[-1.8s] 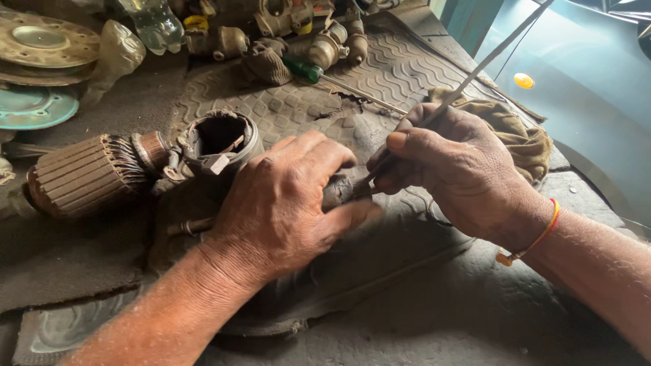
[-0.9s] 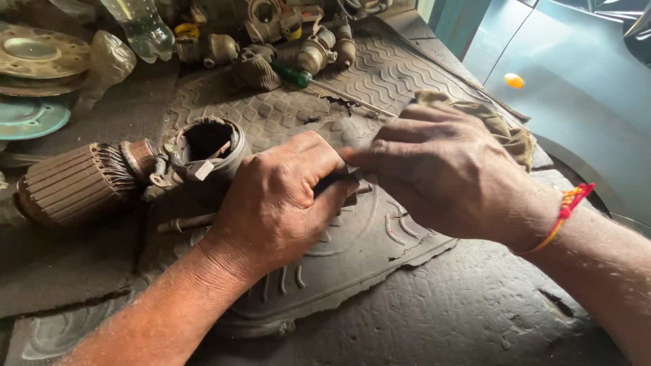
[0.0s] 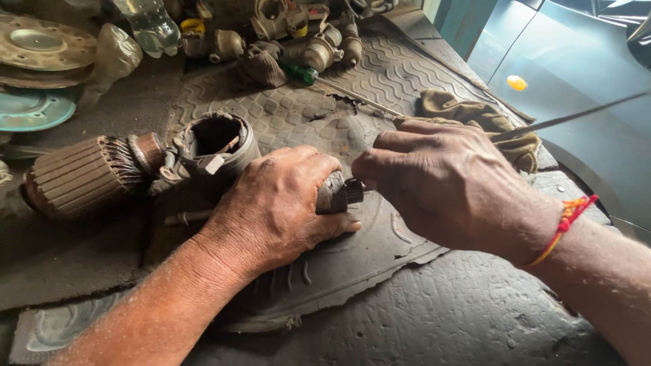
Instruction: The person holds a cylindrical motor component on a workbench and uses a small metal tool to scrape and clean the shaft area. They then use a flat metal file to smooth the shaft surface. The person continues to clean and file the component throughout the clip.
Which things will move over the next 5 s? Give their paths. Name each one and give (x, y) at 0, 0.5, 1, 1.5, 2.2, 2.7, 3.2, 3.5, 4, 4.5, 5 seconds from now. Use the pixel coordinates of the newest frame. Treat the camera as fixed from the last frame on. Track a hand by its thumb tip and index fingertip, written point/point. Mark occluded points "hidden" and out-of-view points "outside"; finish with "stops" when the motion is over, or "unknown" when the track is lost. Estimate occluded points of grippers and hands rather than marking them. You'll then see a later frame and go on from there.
long flat hacksaw blade: (509, 134) (508, 135) (514, 125) (508, 134) (531, 122) (510, 136) (508, 135) (536, 120) (517, 132) (510, 133) (509, 135)
left hand: (368, 229)/(336, 169) (364, 229)/(333, 176) (363, 233)/(318, 193) (366, 229)/(323, 196) (362, 232)/(328, 187) (367, 230)/(323, 187) (365, 230)/(323, 192) (354, 228)/(324, 198) (367, 237)/(329, 182) (367, 231)/(331, 193) (373, 231)/(329, 194)
right hand: (373, 181)/(366, 177) (369, 188)/(370, 181) (366, 177)/(373, 172) (363, 188)/(371, 181) (400, 166)/(395, 174) (368, 188)/(377, 180) (368, 188)/(376, 182) (392, 165)/(396, 160) (372, 183)/(380, 175) (365, 187)/(373, 179) (365, 185)/(373, 176)

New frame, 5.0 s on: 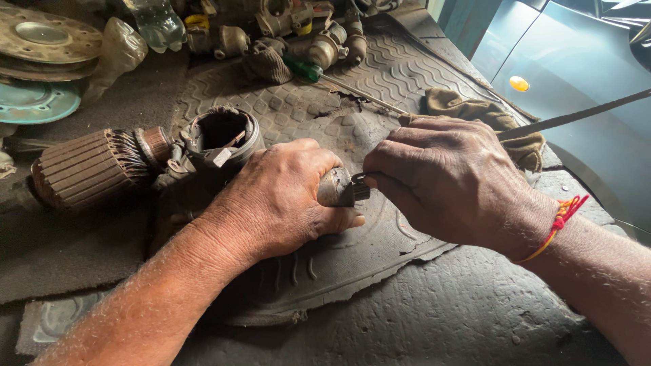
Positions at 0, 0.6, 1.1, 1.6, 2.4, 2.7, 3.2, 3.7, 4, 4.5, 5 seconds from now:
long flat hacksaw blade: (513, 133) (511, 133) (518, 122) (520, 126) (516, 132) (549, 112) (522, 129) (516, 129) (517, 131) (514, 135) (534, 124)
left hand: (375, 228)/(331, 191) (369, 227)/(329, 189) (353, 225)/(326, 174) (366, 229)/(334, 179) (372, 230)/(336, 187) (363, 228)/(335, 189) (371, 230)/(335, 188) (373, 226)/(335, 189) (374, 225)/(339, 183) (360, 235)/(329, 185) (353, 223)/(329, 168)
right hand: (368, 182)/(376, 173) (367, 182)/(375, 174) (391, 175)/(387, 176) (374, 180)/(383, 171) (379, 184)/(380, 175) (391, 154)/(398, 148) (376, 182)/(384, 172) (374, 184)/(379, 174) (375, 185)/(377, 176) (370, 185)/(373, 175) (400, 172)/(406, 173)

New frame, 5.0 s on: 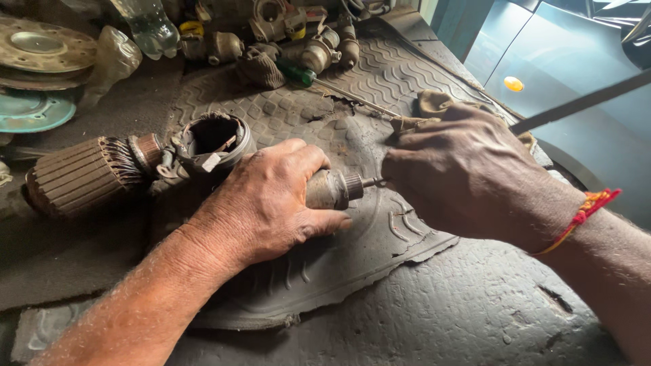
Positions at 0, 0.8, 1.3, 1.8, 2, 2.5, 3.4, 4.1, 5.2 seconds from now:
long flat hacksaw blade: (526, 125) (507, 128) (527, 120) (522, 121) (513, 123) (509, 128) (512, 128) (517, 125) (536, 110)
left hand: (350, 226)/(326, 171) (359, 230)/(320, 182) (351, 231)/(328, 187) (363, 242)/(320, 205) (366, 242)/(327, 206) (367, 240)/(333, 200) (359, 245)/(324, 193) (362, 239)/(336, 179) (368, 238)/(334, 195)
right hand: (396, 175)/(401, 176) (367, 181)/(373, 172) (395, 153)/(395, 165) (374, 180)/(386, 169) (373, 188)/(380, 179) (371, 187)/(376, 178) (375, 183)/(378, 178) (378, 181)/(384, 174) (384, 163)/(393, 157)

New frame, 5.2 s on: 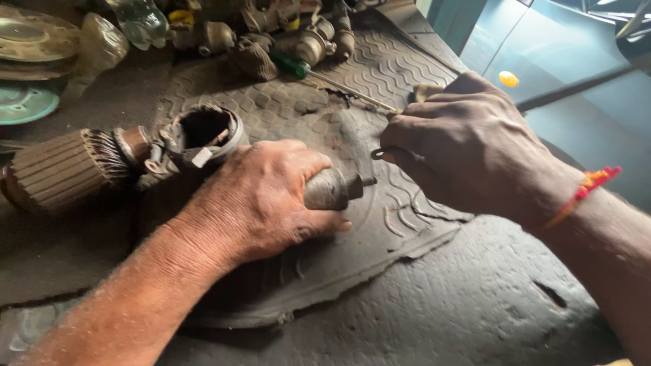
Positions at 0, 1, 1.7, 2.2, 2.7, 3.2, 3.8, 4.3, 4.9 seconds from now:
long flat hacksaw blade: (531, 104) (503, 118) (515, 110) (516, 110) (505, 114) (503, 117) (526, 110) (510, 115) (503, 118)
left hand: (362, 233)/(327, 190) (368, 230)/(329, 187) (356, 224)/(324, 173) (346, 232)/(316, 172) (357, 234)/(325, 174) (348, 235)/(322, 184) (355, 235)/(321, 177) stops
right hand: (378, 157)/(387, 152) (361, 177)/(368, 176) (379, 178)/(384, 165) (374, 175)/(377, 163) (368, 182)/(375, 171) (372, 176)/(375, 178) (376, 166)/(386, 156) (373, 181)/(377, 171) (371, 183)/(376, 177)

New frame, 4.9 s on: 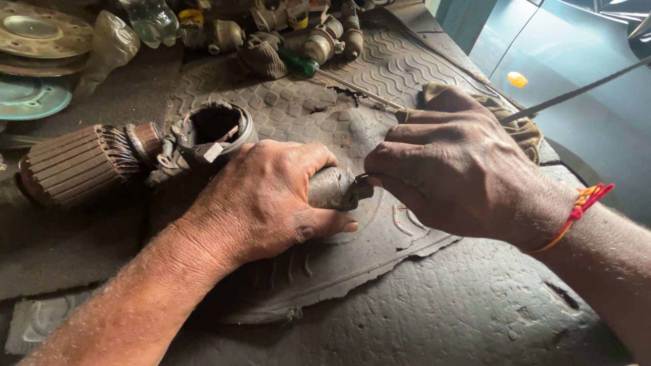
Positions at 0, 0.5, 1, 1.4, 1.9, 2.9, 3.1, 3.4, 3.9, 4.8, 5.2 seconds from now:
long flat hacksaw blade: (515, 117) (536, 112) (529, 109) (523, 113) (513, 115) (525, 115) (523, 114) (518, 112) (509, 113) (516, 106) (520, 104)
left hand: (362, 233)/(330, 178) (368, 216)/(333, 175) (359, 216)/(328, 175) (363, 219)/(334, 168) (363, 220)/(330, 178) (358, 238)/(340, 164) (354, 236)/(335, 165) (357, 240)/(339, 165) (358, 237)/(343, 155) (363, 224)/(323, 160) (362, 223)/(331, 166)
right hand: (380, 181)/(384, 176) (393, 161)/(398, 154) (384, 176)/(392, 164) (387, 179)/(386, 167) (377, 181)/(376, 172) (381, 174)/(385, 164) (381, 174)/(387, 165) (378, 176)/(379, 165) (374, 180)/(378, 174) (383, 163)/(384, 163) (386, 165)/(386, 163)

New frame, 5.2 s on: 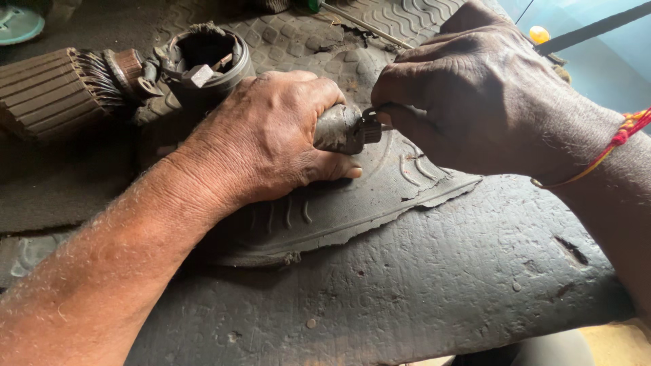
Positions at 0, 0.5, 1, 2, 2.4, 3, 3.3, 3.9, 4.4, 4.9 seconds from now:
small grey motor armature: (330, 130) (328, 130) (330, 130) (331, 145) stops
long flat hacksaw blade: (551, 46) (589, 46) (573, 54) (572, 53) (563, 55) (555, 58) (546, 65) (565, 58) (558, 58) (549, 66)
left hand: (364, 179)/(333, 117) (361, 179)/(336, 120) (356, 179)/(330, 104) (360, 194)/(332, 121) (367, 184)/(319, 144) (369, 181)/(321, 150) (368, 180)/(323, 144) (363, 192)/(326, 126) (374, 187)/(325, 144) (371, 180)/(326, 147)
right hand: (393, 116)/(393, 114) (409, 91)/(422, 89) (405, 101)/(416, 95) (403, 115)/(405, 109) (396, 126)/(398, 116) (392, 129)/(396, 121) (394, 125)/(390, 126) (392, 123)/(400, 111) (396, 134)/(397, 122) (378, 132)/(382, 127)

